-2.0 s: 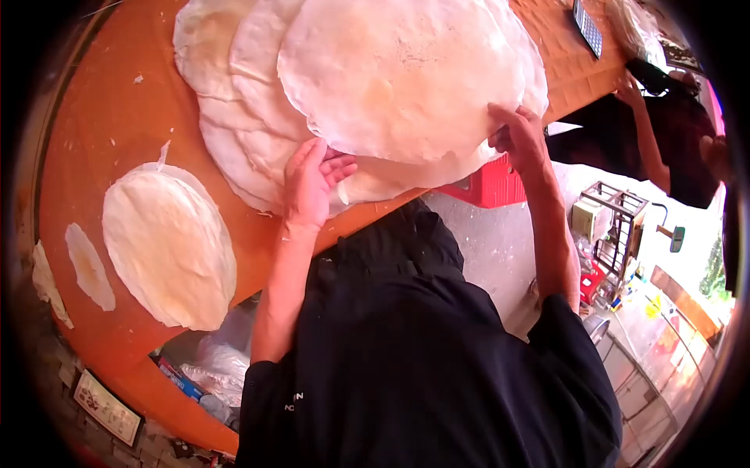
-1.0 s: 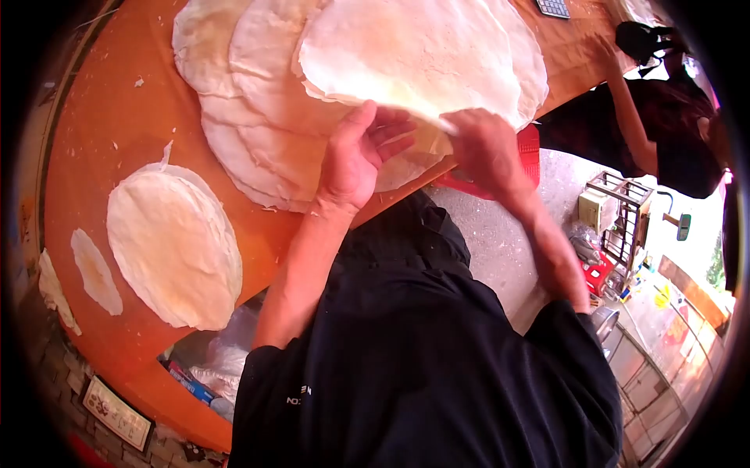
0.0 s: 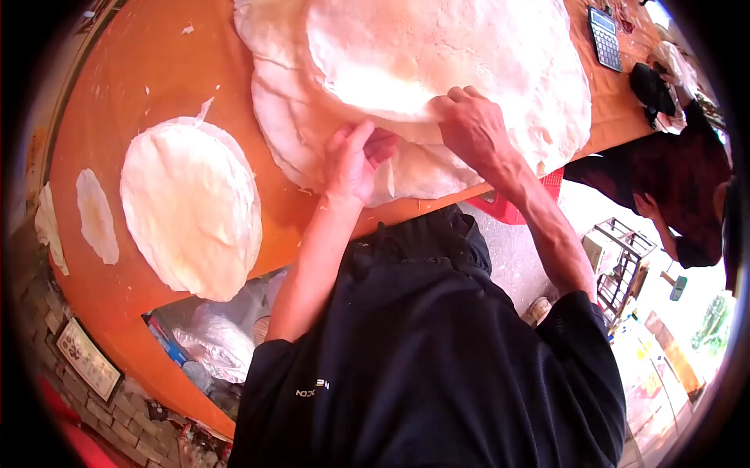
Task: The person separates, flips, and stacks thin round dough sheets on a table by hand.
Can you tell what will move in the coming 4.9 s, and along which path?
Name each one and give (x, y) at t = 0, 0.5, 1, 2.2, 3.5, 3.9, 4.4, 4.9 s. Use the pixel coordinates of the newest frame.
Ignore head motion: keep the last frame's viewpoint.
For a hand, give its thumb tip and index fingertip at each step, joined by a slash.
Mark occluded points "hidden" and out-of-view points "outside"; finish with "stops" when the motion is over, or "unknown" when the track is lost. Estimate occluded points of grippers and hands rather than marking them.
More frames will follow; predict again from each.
bunch of thin round dough sheets: (416, 49) (404, 49) (478, 17) (634, 75) (576, 13) outside (465, 36) (507, 42)
left hand: (366, 122)/(373, 121) (373, 107)/(384, 99) (400, 129)/(403, 122) (442, 129)/(448, 128) outside (485, 116)/(487, 122) (418, 93)/(436, 87) (458, 116)/(457, 116)
right hand: (453, 114)/(444, 108) (416, 132)/(416, 104) (538, 62)/(527, 47) (654, 87)/(660, 76) (643, 26)/(648, 28) (536, 48)/(523, 40) (467, 111)/(478, 82) (634, 56)/(634, 70)

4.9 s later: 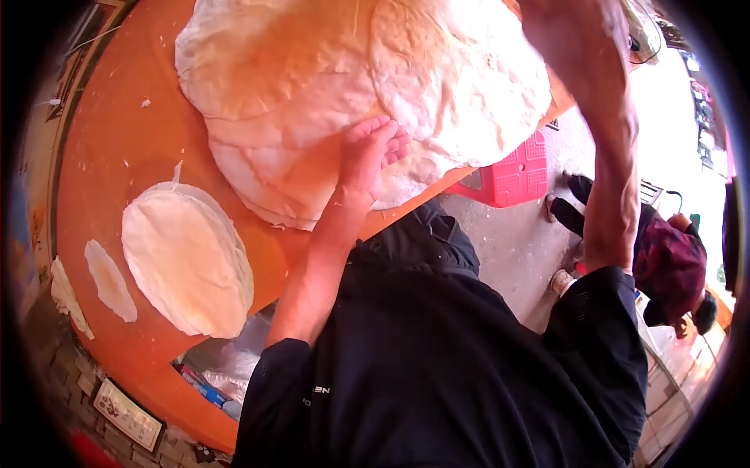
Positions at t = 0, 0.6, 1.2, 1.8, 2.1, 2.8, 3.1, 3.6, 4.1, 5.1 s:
bunch of thin round dough sheets: (408, 34) (463, 26) (426, 85) (386, 101) (368, 99) (346, 89) (337, 101) (336, 105) (335, 103) (182, 269)
left hand: (391, 121)/(393, 121) (365, 114)/(369, 121) (317, 137)/(355, 128) (274, 132)/(278, 124) (270, 144)/(269, 134) (257, 132)/(247, 143) (262, 152)/(254, 146) (264, 160)/(260, 157) (273, 173)/(267, 173) (163, 323)/(158, 317)
right hand: outside/(543, 6) (533, 65)/(524, 58) (407, 153)/(411, 149) (475, 93)/(494, 84) (453, 63)/(476, 58) (442, 38)/(464, 40) (440, 71)/(443, 81) (433, 25)/(432, 44) (418, 21)/(417, 22) (192, 245)/(206, 220)

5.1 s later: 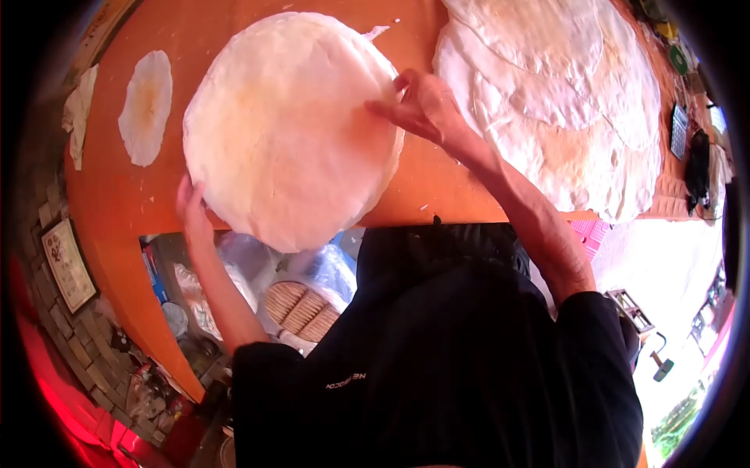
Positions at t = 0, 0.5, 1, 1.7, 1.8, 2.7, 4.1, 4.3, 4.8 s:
bunch of thin round dough sheets: (527, 23) (527, 23) (527, 23) (620, 45) (611, 55) (642, 83) hidden (682, 94) hidden
left hand: (199, 180)/(193, 171) (221, 186)/(216, 183) (191, 189)/(179, 187) (486, 158)/(479, 146) (490, 157)/(483, 146) (557, 119)/(568, 131) (519, 107)/(504, 104) (505, 89)/(504, 94) (496, 76)/(510, 69)
right hand: (373, 105)/(393, 97) (368, 94)/(380, 74) (616, 79)/(605, 83) (645, 76)/(641, 83) (637, 88)/(636, 98) (665, 105)/(655, 102) unknown

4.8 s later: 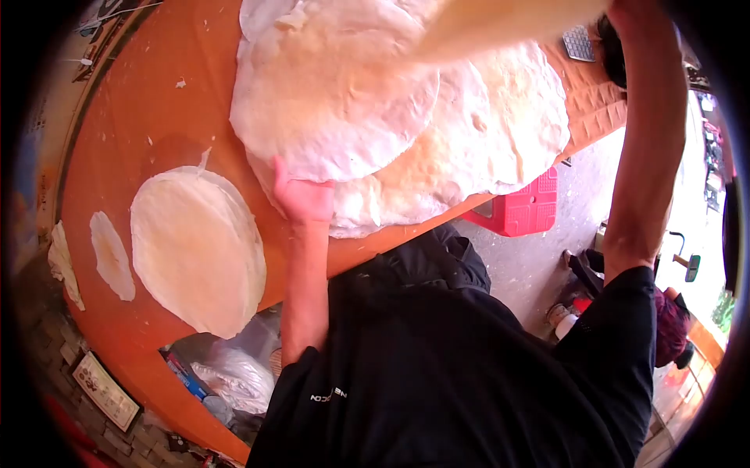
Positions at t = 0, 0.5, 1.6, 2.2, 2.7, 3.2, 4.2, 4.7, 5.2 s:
bunch of thin round dough sheets: (504, 21) (341, 84) (382, 124) (387, 133) (411, 117) (475, 89) (486, 101) (525, 81) (440, 145)
left hand: (274, 154)/(294, 129) (291, 171)/(330, 140) (340, 206)/(339, 199) (342, 225)/(360, 229) (340, 212)/(364, 215) (422, 190)/(436, 193) (471, 153)/(474, 145) (396, 186)/(397, 181) (366, 124)/(388, 109)

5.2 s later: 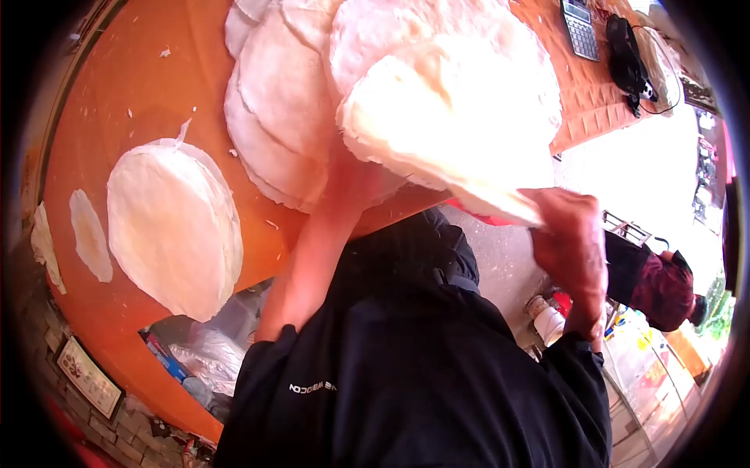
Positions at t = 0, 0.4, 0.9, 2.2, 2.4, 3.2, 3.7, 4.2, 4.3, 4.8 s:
bunch of thin round dough sheets: (439, 123) (561, 62) (427, 68) (415, 68) (415, 81) (433, 64) (374, 115) (361, 112) (361, 111) (349, 115)
left hand: (360, 96)/(384, 82) (364, 100)/(372, 91) (370, 147)/(389, 140) (377, 150)/(382, 158) (385, 146)/(389, 159) (373, 164)/(387, 152) (320, 188)/(313, 160) (282, 173)/(281, 160) stops
right hand: (537, 213)/(523, 198) (656, 111)/(651, 102) (446, 146)/(436, 138) (465, 135)/(449, 121) (457, 148)/(444, 132) (467, 137)/(456, 124) (479, 138)/(498, 110) (462, 95)/(457, 104) (467, 90)/(466, 101) (452, 107)/(457, 105)

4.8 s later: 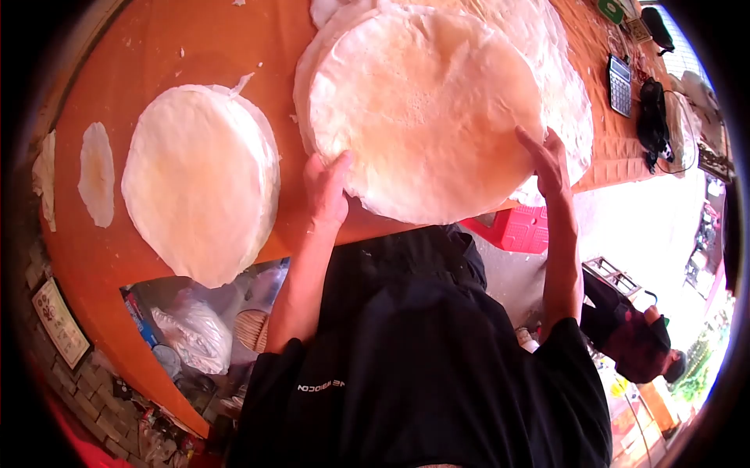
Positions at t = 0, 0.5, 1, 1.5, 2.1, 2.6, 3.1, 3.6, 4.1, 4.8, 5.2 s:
bunch of thin round dough sheets: (424, 113) (411, 125) (190, 187) (201, 197) (198, 188) stops
bunch of thin round dough sheets: hidden hidden hidden (456, 24) (456, 24) (456, 24) (469, 6) (422, 71) (412, 46) (403, 84) (392, 97)
left hand: (350, 155)/(345, 138) (327, 168)/(328, 153) (137, 259)/(134, 241) (160, 263)/(160, 257) (158, 271)/(164, 254) (263, 202)/(257, 186) (368, 141)/(370, 137) (389, 127)/(400, 114) (387, 125)/(397, 114) (338, 172)/(339, 168) (340, 167)/(349, 157)
right hand: (518, 132)/(516, 130) (520, 124)/(517, 114) (267, 68)/(264, 58) (225, 123)/(256, 88) (293, 120)/(318, 82) (489, 94)/(483, 65) (524, 41)/(513, 28) (444, 152)/(439, 132) (479, 92)/(462, 79) (437, 159)/(431, 154) (413, 170)/(408, 161)

